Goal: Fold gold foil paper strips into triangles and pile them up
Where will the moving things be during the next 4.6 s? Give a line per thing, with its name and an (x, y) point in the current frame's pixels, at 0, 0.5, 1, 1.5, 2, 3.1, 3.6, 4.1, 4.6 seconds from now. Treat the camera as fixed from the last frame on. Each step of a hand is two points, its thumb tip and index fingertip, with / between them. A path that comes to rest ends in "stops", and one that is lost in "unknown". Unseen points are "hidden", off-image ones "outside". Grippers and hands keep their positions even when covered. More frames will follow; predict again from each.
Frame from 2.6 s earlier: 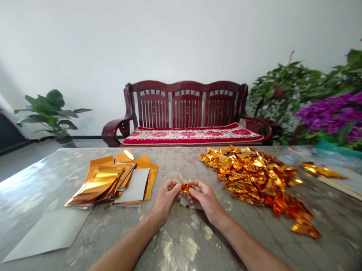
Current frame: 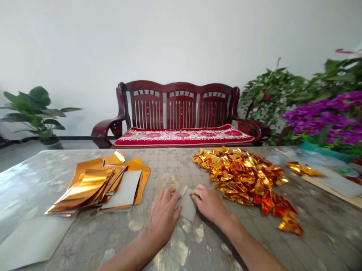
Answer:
gold foil sheet with white back: (187, 203) (181, 209) (177, 205) (178, 202) (176, 199) (175, 199) (176, 198) (178, 198) (181, 198)
left hand: (178, 206)/(182, 198) (171, 204)/(178, 204) (174, 213)/(171, 209) (172, 206)/(172, 208) (168, 199)/(168, 202) (166, 197)/(164, 202) (166, 198)/(164, 201) (170, 201)/(170, 202) (172, 212)/(180, 202)
right hand: (195, 194)/(191, 198) (191, 214)/(185, 205) (186, 204)/(187, 207) (194, 210)/(185, 201) (186, 198)/(188, 203) (186, 196)/(189, 200) (187, 194)/(190, 198) stops

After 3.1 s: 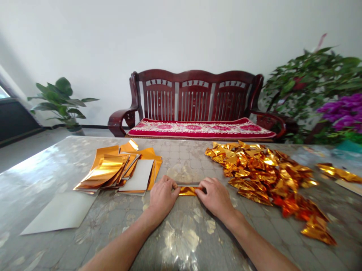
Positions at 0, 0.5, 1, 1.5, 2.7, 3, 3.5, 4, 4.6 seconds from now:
left hand: (178, 187)/(175, 191) (178, 188)/(176, 190) (182, 191)/(182, 192) (184, 201)/(191, 193) (175, 208)/(185, 198) (181, 202)/(195, 199) (180, 195)/(189, 193) (190, 192)/(188, 197) (181, 191)/(187, 191)
right hand: (198, 188)/(201, 192) (199, 186)/(202, 191) (199, 186)/(203, 188) (201, 186)/(201, 190) (205, 198)/(198, 192) (197, 195)/(195, 197) (197, 194)/(197, 197) (196, 193)/(197, 194) (195, 188)/(195, 191)

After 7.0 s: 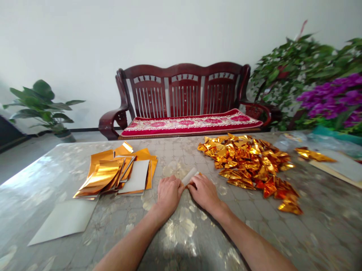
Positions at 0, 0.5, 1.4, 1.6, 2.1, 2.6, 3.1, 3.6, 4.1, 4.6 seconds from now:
gold foil sheet with white back: (187, 180) (187, 180) (187, 181) (187, 181) (189, 179) (192, 181) (193, 182) (192, 184) (194, 188) (194, 191)
left hand: (183, 185)/(180, 190) (182, 183)/(180, 186) (182, 182)/(179, 185) (182, 184)/(181, 184) (187, 192)/(189, 189) (186, 194)/(187, 195) (191, 185)/(188, 173) (193, 180)/(190, 178) (193, 176)/(189, 183) (193, 176)/(191, 182)
right hand: (190, 184)/(192, 187) (191, 182)/(192, 186) (193, 182)/(193, 185) (193, 182)/(193, 183) (194, 182)/(195, 184) (203, 175)/(203, 175) (201, 177)/(202, 178) (200, 177)/(197, 170) (198, 175)/(197, 177) (200, 176)/(199, 178)

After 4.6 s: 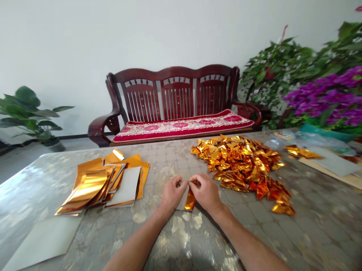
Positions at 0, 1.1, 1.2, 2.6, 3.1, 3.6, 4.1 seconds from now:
gold foil sheet with white back: (187, 198) (189, 199) (190, 199) (191, 186) (182, 186) (180, 181) (180, 180)
left hand: (185, 182)/(183, 188) (185, 183)/(187, 186) (185, 182)/(187, 185) (194, 200)/(193, 196) (174, 191)/(177, 192) (185, 196)/(186, 195) (187, 191)/(185, 193)

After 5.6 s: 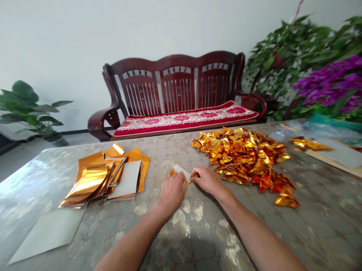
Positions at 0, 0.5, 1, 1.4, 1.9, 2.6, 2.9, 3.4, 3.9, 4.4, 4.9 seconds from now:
left hand: (183, 179)/(182, 182) (183, 180)/(182, 181) (183, 180)/(183, 180) (179, 185)/(179, 186) (180, 181)/(178, 184) (178, 181)/(179, 181) (182, 185)/(185, 184) (182, 191)/(189, 181) (179, 191)/(185, 184) (177, 189)/(184, 184) (164, 178)/(173, 174)

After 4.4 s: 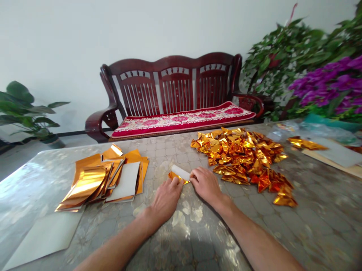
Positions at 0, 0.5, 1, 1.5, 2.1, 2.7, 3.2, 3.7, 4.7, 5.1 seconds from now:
gold foil sheet with white back: (180, 175) (178, 178) (178, 180) (180, 181) (179, 181) (180, 182) (179, 182) (179, 183) (180, 185) (179, 186)
left hand: (177, 190)/(183, 185) (163, 179)/(172, 175) (174, 181)/(173, 184) (176, 184)/(175, 183) (174, 192)/(175, 190) (172, 184)/(173, 187) (172, 183)/(171, 175) (171, 182)/(170, 180) (171, 188)/(171, 189) (170, 192)/(172, 191)
right hand: (191, 178)/(191, 180) (188, 181)/(186, 182) (188, 181)/(187, 183) (186, 181)/(187, 183) (186, 181)/(187, 183) (187, 181)/(185, 179) (188, 180)/(183, 172) (187, 181)/(185, 178) (187, 182)/(186, 184) (189, 185)/(186, 185)

